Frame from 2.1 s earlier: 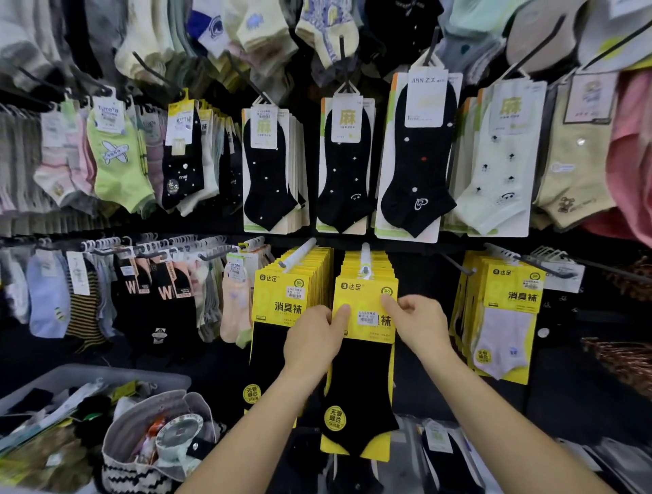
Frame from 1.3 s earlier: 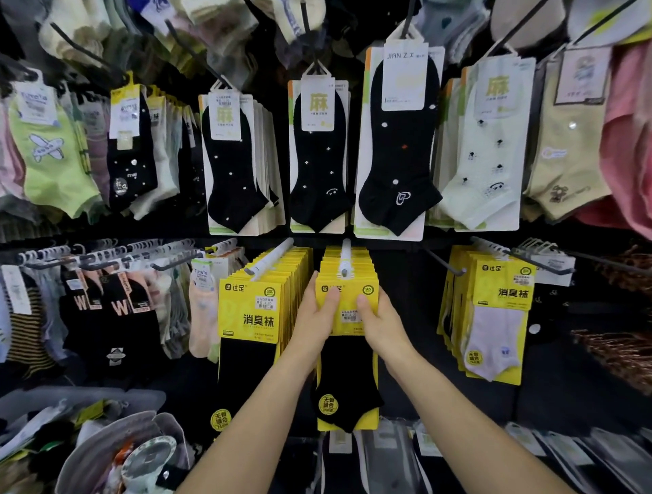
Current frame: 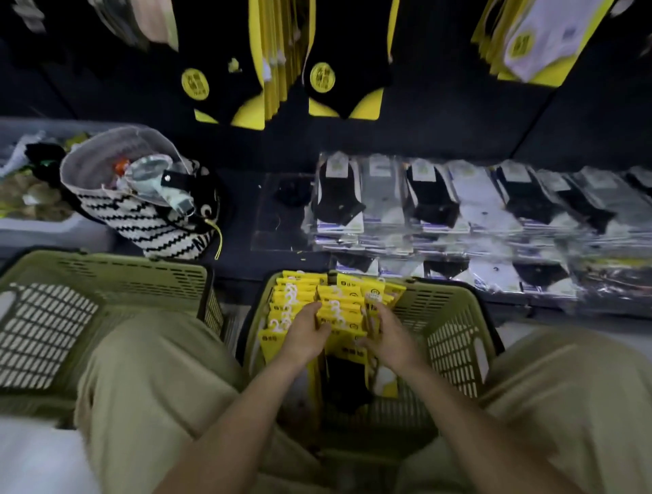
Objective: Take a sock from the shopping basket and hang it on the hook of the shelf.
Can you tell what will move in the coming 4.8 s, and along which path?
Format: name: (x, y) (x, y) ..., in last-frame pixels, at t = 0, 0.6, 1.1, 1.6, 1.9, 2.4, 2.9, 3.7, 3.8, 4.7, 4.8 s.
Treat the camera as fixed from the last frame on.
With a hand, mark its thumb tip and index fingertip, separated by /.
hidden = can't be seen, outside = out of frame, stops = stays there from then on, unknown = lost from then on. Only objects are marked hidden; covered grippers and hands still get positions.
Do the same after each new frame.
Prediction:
black duck-motif socks on yellow card: (346, 369) (348, 384) (357, 403) (363, 386) (370, 330) (366, 193) (379, 23) outside outside hidden hidden
black duck-motif socks on yellow card: hidden hidden hidden hidden hidden (312, 180) (250, 11) (312, 2) (334, 6) (359, 2) outside
gray socks on yellow card: hidden hidden hidden hidden hidden hidden hidden hidden hidden outside (258, 2)
left hand: (327, 323)/(318, 304) (334, 348)/(324, 316) (351, 394)/(339, 345) (358, 360)/(343, 330) (365, 283)/(356, 268) (342, 93)/(340, 90) outside outside outside outside outside
right hand: (356, 341)/(367, 302) (357, 356)/(365, 325) (368, 403)/(372, 356) (370, 358)/(382, 333) (382, 279)/(392, 271) (389, 112)/(391, 106) outside outside outside outside outside

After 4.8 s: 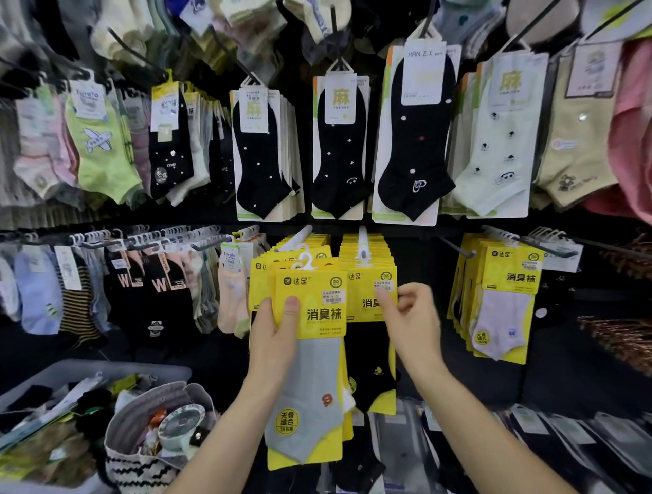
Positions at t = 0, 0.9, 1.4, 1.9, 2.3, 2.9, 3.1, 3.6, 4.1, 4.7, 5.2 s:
gray socks on yellow card: (308, 367) (366, 356) (368, 347) (362, 345) (390, 357) hidden hidden hidden hidden hidden hidden
white socks on yellow card: hidden (292, 360) (294, 355) (292, 368) (351, 371) (361, 376) (365, 361) (353, 340) (361, 339) (412, 336) (412, 336)
pale blue socks on yellow card: hidden hidden hidden hidden hidden hidden hidden (273, 372) (295, 369) (356, 370) (463, 381)
left hand: (292, 293)/(298, 285) (256, 298)/(266, 293) (257, 293)/(271, 290) (269, 296)/(285, 285) (326, 295)/(330, 294) (348, 316)/(342, 306) (321, 316)/(326, 309) (247, 322)/(255, 313) (270, 315)/(279, 305) (343, 313)/(348, 311) (436, 320)/(445, 323)
right hand: (374, 290)/(393, 292) (376, 282)/(383, 285) (389, 281)/(395, 281) (382, 283)/(395, 290) (366, 283)/(378, 292) (367, 274)/(371, 281) (380, 252)/(382, 264) (366, 241)/(371, 254) (358, 269)/(369, 250) (393, 273)/(399, 277) (479, 272)/(479, 282)

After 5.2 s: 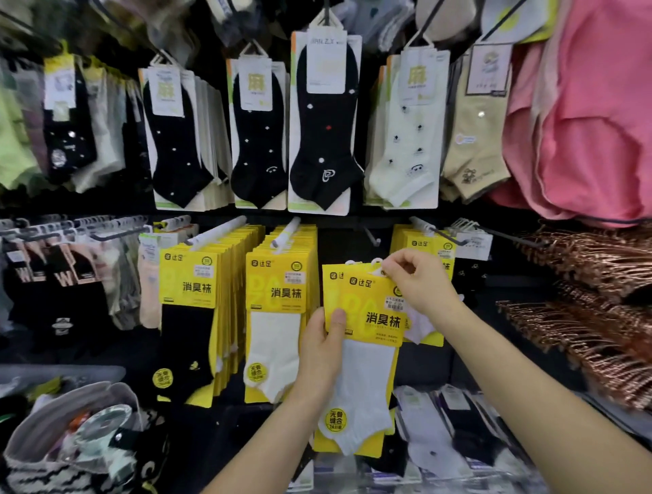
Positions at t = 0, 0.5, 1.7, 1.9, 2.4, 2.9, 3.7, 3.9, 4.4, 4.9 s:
pale blue socks on yellow card: (362, 365) (379, 325) hidden hidden hidden hidden hidden hidden hidden hidden
black duck-motif socks on yellow card: (330, 285) (305, 343) (366, 318) (370, 367) stops
left hand: (341, 307)/(349, 309) (287, 304)/(296, 303) (354, 305)/(341, 302) (359, 288)/(336, 270) (338, 411)/(317, 381) outside outside outside outside outside
right hand: (383, 260)/(381, 269) (383, 239)/(381, 250) (380, 232)/(376, 235) (389, 251)/(392, 236) (397, 384)/(408, 364) outside outside outside outside outside

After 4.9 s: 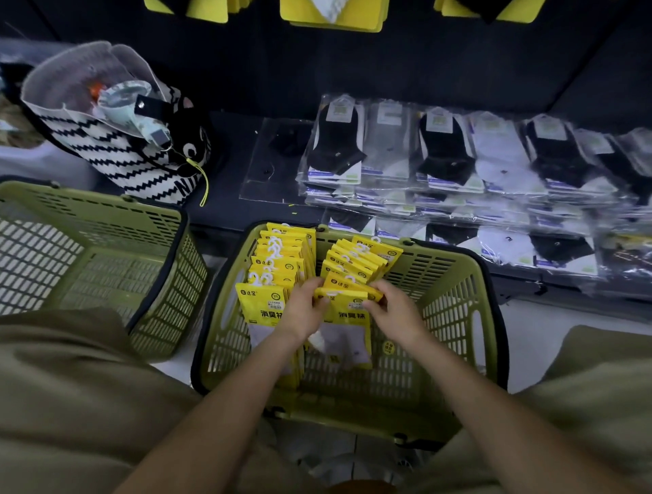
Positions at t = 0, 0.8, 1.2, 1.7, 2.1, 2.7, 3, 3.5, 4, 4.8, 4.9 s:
lilac socks on yellow card: (345, 328) (341, 331) (363, 322) (374, 322) (373, 317) (371, 312) (371, 318) (372, 314) (413, 277) (472, 197) (489, 153)
white socks on yellow card: (318, 334) hidden hidden hidden hidden hidden hidden (329, 327) (359, 285) (392, 205) (392, 166)
left hand: (325, 295)/(325, 281) (319, 309)/(324, 304) (343, 300)/(342, 287) (367, 313)/(345, 275) (373, 308)/(335, 259) (374, 297)/(348, 266) (379, 309)/(358, 269) (381, 262)/(365, 245) (399, 222)/(371, 197) (453, 115)/(425, 79) (467, 68)/(430, 25)
right hand: (361, 298)/(368, 280) (353, 289)/(365, 272) (388, 312)/(385, 286) (387, 321)/(395, 296) (383, 311)/(387, 283) (379, 300)/(397, 271) (374, 313)/(393, 272) (384, 266)/(412, 254) (412, 219)/(428, 208) (496, 89)/(516, 71) outside

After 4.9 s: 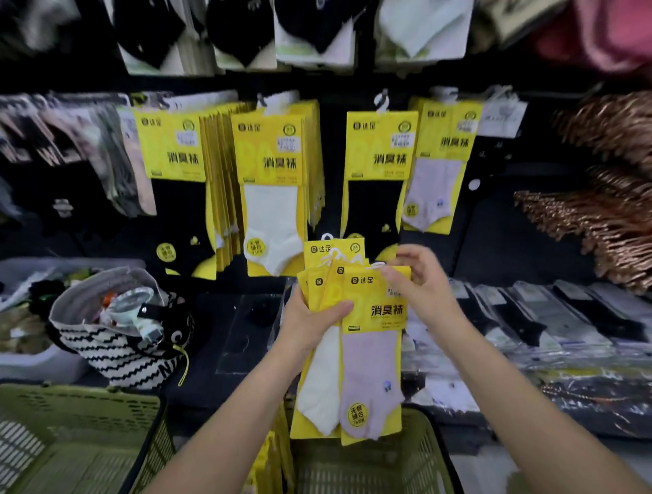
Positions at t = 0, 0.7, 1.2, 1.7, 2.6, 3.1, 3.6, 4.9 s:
lilac socks on yellow card: (373, 353) (394, 213) (376, 182) (376, 182) (376, 182) hidden hidden hidden
white socks on yellow card: (321, 362) (310, 256) (302, 247) (344, 247) (394, 206) (370, 180) (370, 180) hidden
lilac socks on yellow card: hidden hidden hidden hidden (305, 259) (303, 258) (353, 254) (387, 205)
left hand: (351, 304)/(329, 282) (308, 193)/(280, 176) (303, 179)/(273, 162) (335, 168)/(318, 161) (278, 184)/(270, 180) (280, 179)/(271, 174) (325, 168)/(318, 163) (309, 165)/(302, 162)
right hand: (378, 270)/(389, 255) (407, 109)/(402, 113) (403, 85)/(395, 90) (365, 146)/(368, 134) (397, 86)/(392, 89) (367, 102)/(378, 110) (359, 154)/(365, 146) (314, 165)/(356, 153)

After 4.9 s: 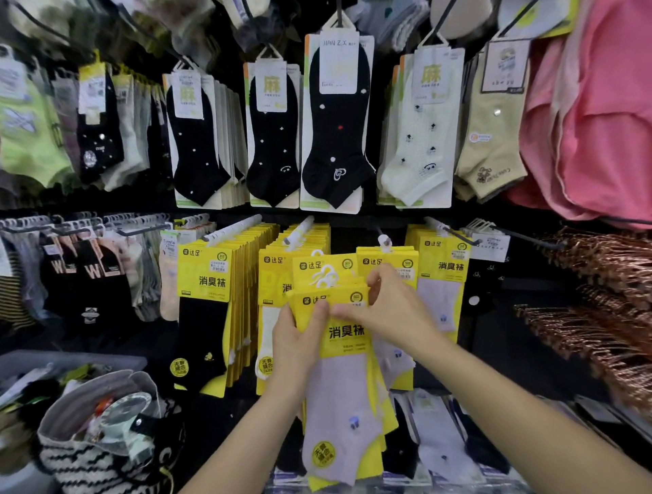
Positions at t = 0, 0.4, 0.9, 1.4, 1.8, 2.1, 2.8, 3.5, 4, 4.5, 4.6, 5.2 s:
lilac socks on yellow card: (340, 385) (379, 379) (397, 329) (395, 330) (407, 343) hidden hidden hidden hidden hidden hidden hidden
lilac socks on yellow card: hidden hidden (318, 392) (317, 393) (353, 390) (376, 377) (393, 338) (344, 313) (344, 313) (344, 313) (344, 313) hidden
cream socks on yellow card: hidden hidden hidden hidden hidden hidden (315, 385) (344, 386) (387, 340) (380, 323) (379, 320) (401, 343)
cream socks on yellow card: hidden hidden hidden hidden hidden hidden (354, 388) (391, 396) (323, 361) (311, 377) (314, 376) (362, 376)
left hand: (324, 298)/(318, 295) (340, 294)/(339, 288) (297, 304)/(298, 296) (302, 300)/(303, 296) (342, 294)/(343, 293) (327, 292)/(340, 291) (285, 296)/(296, 294) (298, 286)/(322, 286) (277, 293)/(295, 302) (266, 302)/(284, 313) (269, 301)/(286, 313) (324, 294)/(338, 309)
right hand: (330, 304)/(365, 288) (382, 294)/(386, 285) (401, 251)/(408, 252) (399, 259)/(415, 255) (359, 279)/(365, 282) (387, 267)/(388, 274) (392, 241)/(390, 251) (342, 287)/(357, 279) (402, 254)/(403, 257) (388, 252)/(390, 254) (388, 251)/(389, 253) (354, 274)/(355, 276)

